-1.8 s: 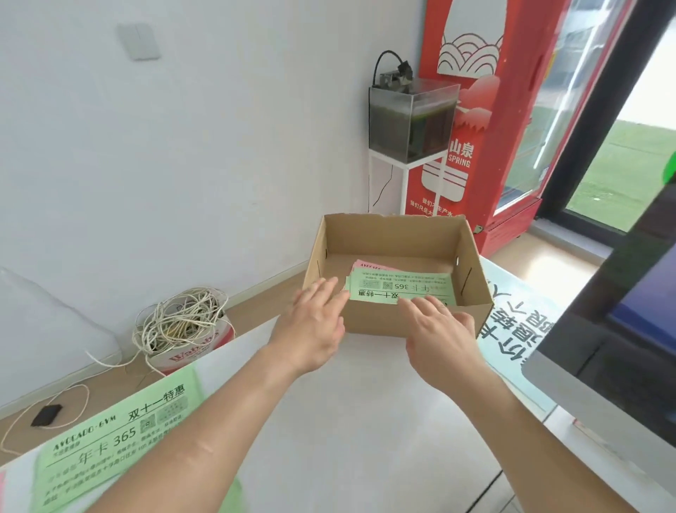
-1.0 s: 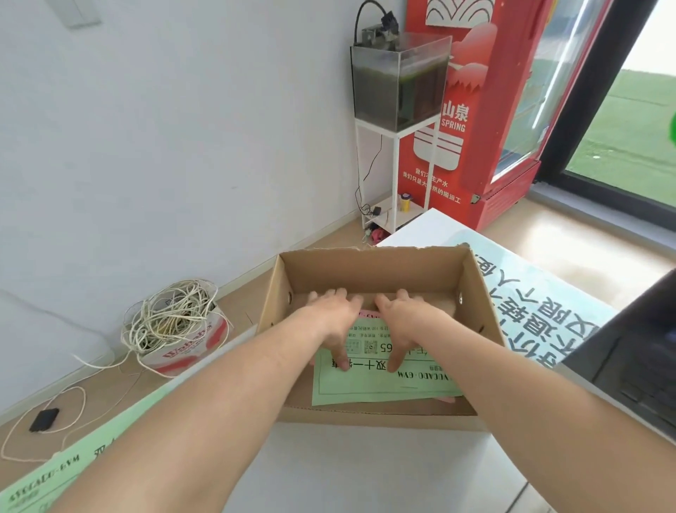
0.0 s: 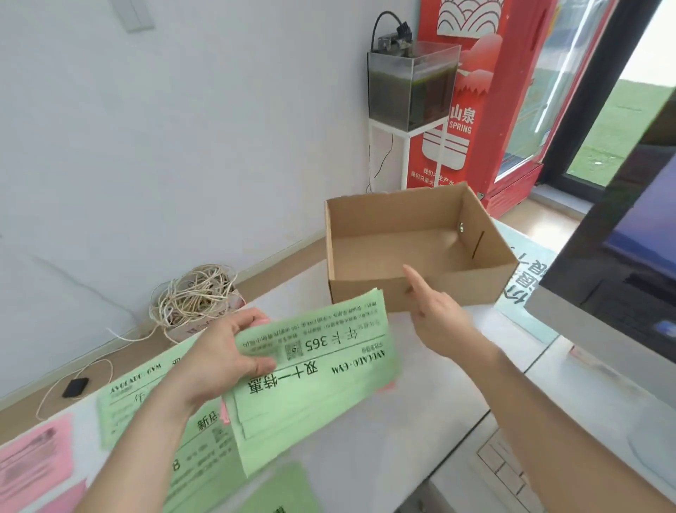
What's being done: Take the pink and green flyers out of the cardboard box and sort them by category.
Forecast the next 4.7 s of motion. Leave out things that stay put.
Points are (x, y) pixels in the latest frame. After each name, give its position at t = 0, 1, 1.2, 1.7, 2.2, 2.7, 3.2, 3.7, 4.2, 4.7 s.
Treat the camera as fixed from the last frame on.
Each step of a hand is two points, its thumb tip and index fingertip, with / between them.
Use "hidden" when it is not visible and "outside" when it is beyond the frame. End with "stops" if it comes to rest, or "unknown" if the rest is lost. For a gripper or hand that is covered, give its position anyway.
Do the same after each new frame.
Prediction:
open cardboard box: (414, 252) (417, 235) stops
bunch of green 365 flyers: (315, 368) (368, 376) (373, 380) (371, 384) (371, 380) (369, 368) stops
bunch of pink 365 flyers: (228, 408) (355, 311) (410, 416) stops
left hand: (275, 373)/(278, 343) (363, 420)/(370, 378) (370, 414)/(375, 374) (365, 403)/(359, 365) (347, 352)/(334, 316) (360, 367)/(348, 352) (335, 343)/(325, 332) (326, 358)/(300, 321) (351, 359)/(335, 336) (373, 353)/(358, 314)
right hand: (418, 307)/(404, 262) (399, 398)/(409, 376) (401, 422)/(397, 410) (395, 415)/(393, 371) (373, 419)/(379, 362) (396, 353)/(428, 303) (438, 349)/(443, 343) (421, 352)/(427, 347) (409, 352)/(414, 338) (402, 355)/(412, 316)

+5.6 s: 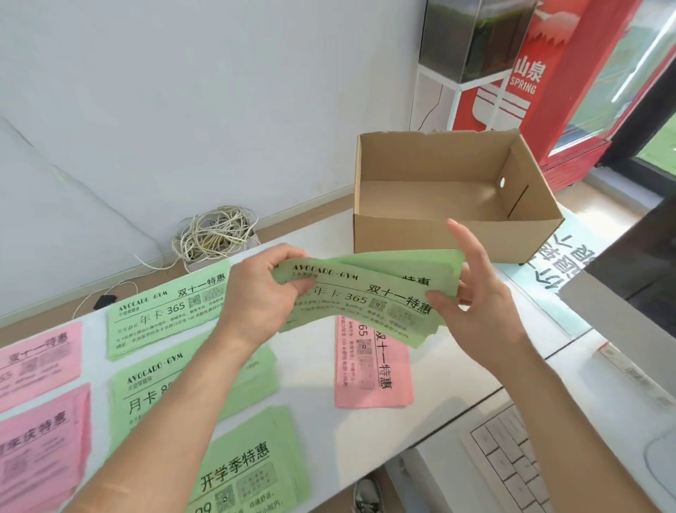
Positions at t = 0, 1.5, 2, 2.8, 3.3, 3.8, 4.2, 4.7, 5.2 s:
bunch of green 365 flyers: (368, 296) (164, 323) (171, 308) stops
bunch of pink 365 flyers: (372, 360) (372, 360) (372, 360) (372, 360) (372, 360) (350, 334) (372, 342) (384, 347) (382, 349)
left hand: (314, 280)/(313, 262) (123, 379)/(121, 286) (157, 346)/(148, 278) (195, 336)/(210, 309) (326, 410)/(344, 370) (363, 423)/(364, 394) (335, 342)/(307, 287) (324, 338)/(332, 320) (324, 345)/(328, 322)
right hand: (430, 291)/(449, 221) (203, 290)/(207, 257) (202, 325)/(198, 259) (299, 376)/(304, 308) (352, 396)/(380, 329) (393, 360)/(395, 349) (408, 319)/(423, 333) (481, 291)/(462, 290) (454, 315)/(438, 322)

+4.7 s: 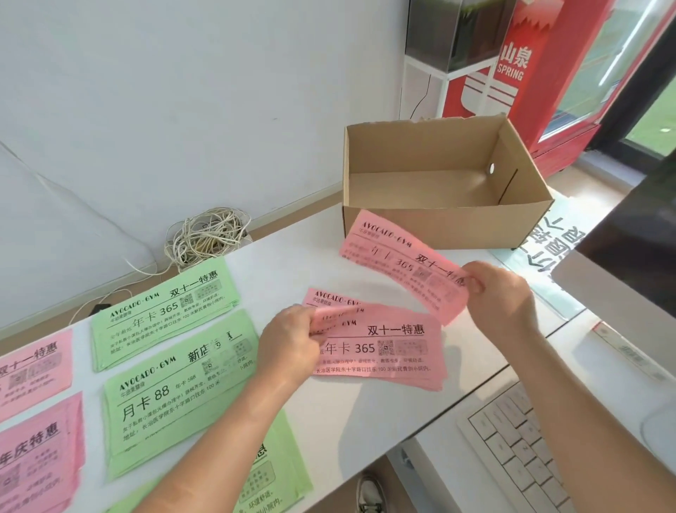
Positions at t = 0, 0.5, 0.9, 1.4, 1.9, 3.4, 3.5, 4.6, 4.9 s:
bunch of pink 365 flyers: (380, 338) (378, 340) (372, 354) (364, 335) (194, 371) outside outside outside outside
stack of green 199 flyers: (259, 471) (259, 471) (259, 471) (259, 471) (259, 471) (259, 471) (259, 471) (263, 486) (258, 494)
left hand: (320, 332)/(327, 314) (320, 340)/(323, 316) (317, 331)/(342, 271) (312, 318)/(316, 295) (86, 402)/(62, 379) outside outside outside/(202, 503) outside
right hand: (476, 277)/(457, 278) (449, 302)/(434, 310) (389, 359)/(405, 310) (402, 328)/(403, 311) (261, 309)/(248, 315) (38, 389)/(55, 365) (23, 396)/(37, 362) outside/(308, 475) outside/(290, 466)

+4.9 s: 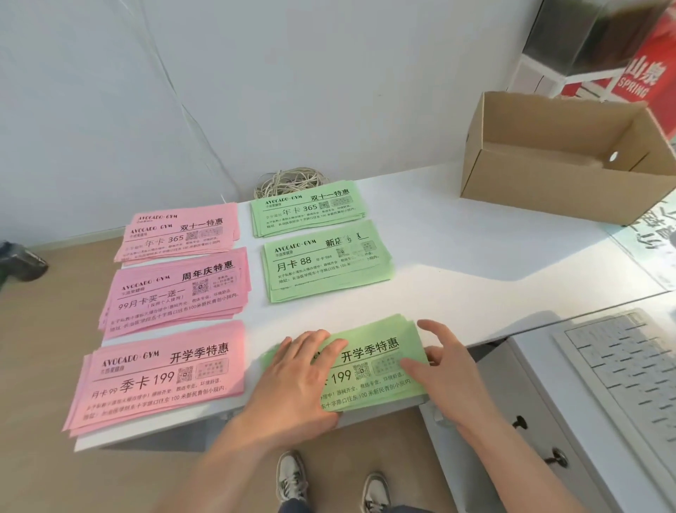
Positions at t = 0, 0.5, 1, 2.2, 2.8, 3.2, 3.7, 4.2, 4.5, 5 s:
stack of green 199 flyers: (349, 368) (355, 318) (357, 314) (356, 319) (350, 322) (345, 324) (346, 329) (348, 340) (351, 344) (360, 345)
left hand: (344, 402)/(346, 328) (309, 334)/(297, 300) (313, 295)/(304, 303) (288, 318)/(284, 307) (293, 301)/(287, 298) (296, 330)/(303, 310) (298, 334)/(297, 326) (302, 348)/(291, 307) (356, 385)/(343, 321) (353, 382)/(346, 324)
right hand: (403, 361)/(414, 322) (417, 312)/(414, 291) (411, 281)/(404, 276) (394, 304)/(408, 295) (394, 302)/(406, 297) (396, 313)/(382, 285) (408, 316)/(389, 294) (399, 315)/(373, 292) (394, 319)/(374, 283) (393, 375)/(366, 309)

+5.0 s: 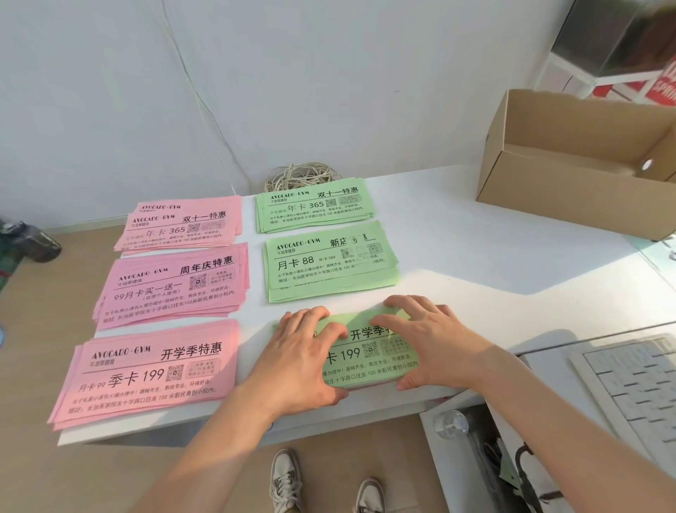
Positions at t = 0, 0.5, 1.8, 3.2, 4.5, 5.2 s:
stack of green 199 flyers: (359, 352) (358, 351) (324, 353) stops
stack of pink 199 flyers: (148, 373) (148, 373) (116, 386) (68, 369) (102, 364) (87, 360)
left hand: (349, 392)/(346, 329) (355, 395)/(342, 326) (82, 380)/(70, 352) (41, 314)/(42, 330) (66, 368)/(50, 351) (21, 334)/(32, 329)
right hand: (393, 386)/(369, 314) (381, 376)/(376, 300) (206, 387)/(207, 336) (108, 377)/(169, 291) (207, 360)/(176, 328) (203, 357)/(181, 316)

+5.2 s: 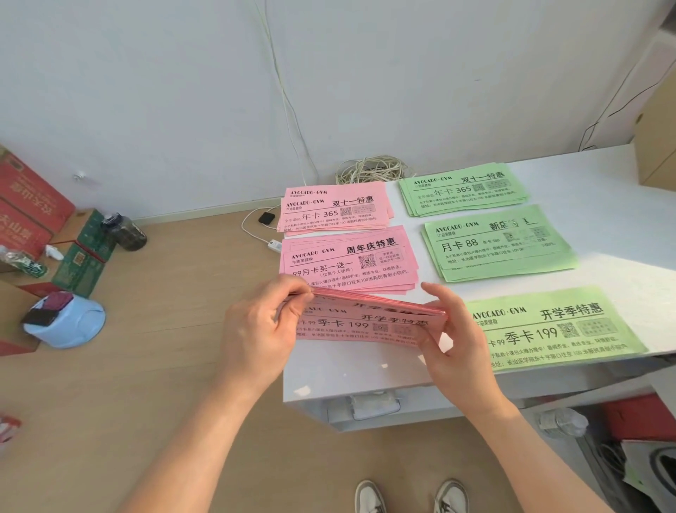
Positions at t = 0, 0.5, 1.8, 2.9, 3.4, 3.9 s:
stack of pink 199 flyers: (364, 319) (358, 329) (356, 345) (367, 313) (360, 320) (355, 330)
left hand: (306, 293)/(308, 290) (338, 293)/(339, 295) (341, 332)/(343, 305) (326, 328)/(309, 299) (321, 337)/(306, 323) (301, 349)/(308, 337)
right hand: (419, 328)/(421, 285) (421, 329)/(415, 295) (425, 334)/(403, 294) (413, 316)/(443, 256) (425, 322)/(426, 274) (423, 336)/(417, 286)

